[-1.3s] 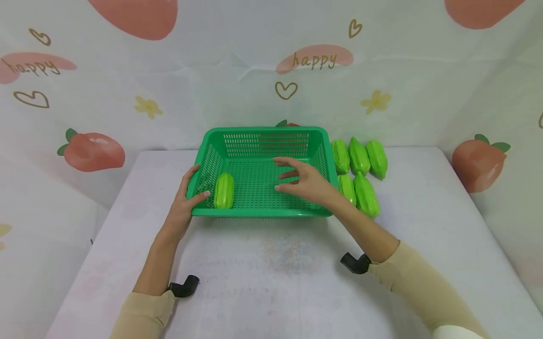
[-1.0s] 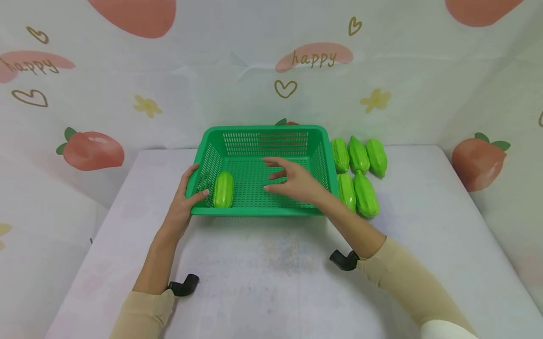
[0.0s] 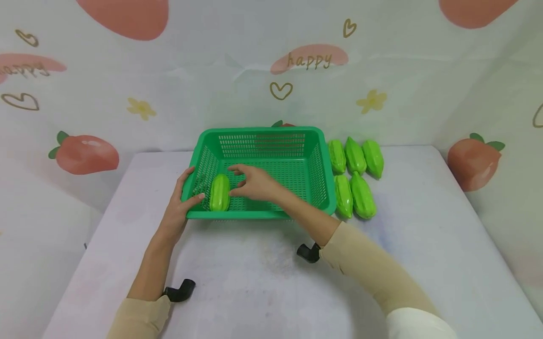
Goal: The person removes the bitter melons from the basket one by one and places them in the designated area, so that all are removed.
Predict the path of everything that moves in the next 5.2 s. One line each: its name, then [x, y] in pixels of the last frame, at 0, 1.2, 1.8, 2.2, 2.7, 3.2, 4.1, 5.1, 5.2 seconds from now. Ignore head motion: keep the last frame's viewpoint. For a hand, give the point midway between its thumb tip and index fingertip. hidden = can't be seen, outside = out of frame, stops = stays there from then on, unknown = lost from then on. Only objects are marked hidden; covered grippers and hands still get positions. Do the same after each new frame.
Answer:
green bitter melon: [220, 193] [219, 195] [217, 194] [224, 193] [231, 184] [242, 177] [256, 177] [280, 170] [282, 169]
right hand: [225, 181] [211, 190] [208, 195] [213, 191] [222, 180] [235, 175] [249, 174] [275, 167] [277, 166]

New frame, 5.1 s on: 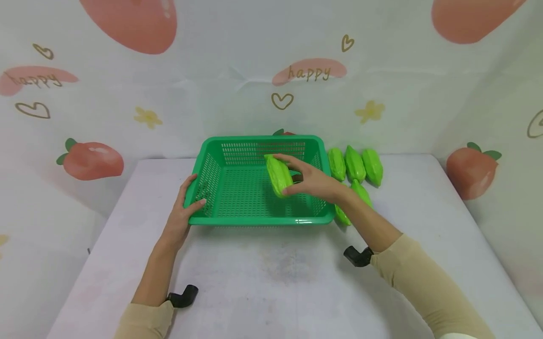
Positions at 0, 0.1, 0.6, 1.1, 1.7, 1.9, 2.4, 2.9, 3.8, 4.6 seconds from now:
green bitter melon: [280, 177] [282, 176] [293, 174] [306, 168] [324, 170] [331, 172] [348, 172] [360, 179] [381, 191] [385, 203]
right hand: [275, 174] [278, 173] [290, 171] [305, 165] [324, 168] [332, 170] [346, 169] [359, 176] [380, 188] [386, 201]

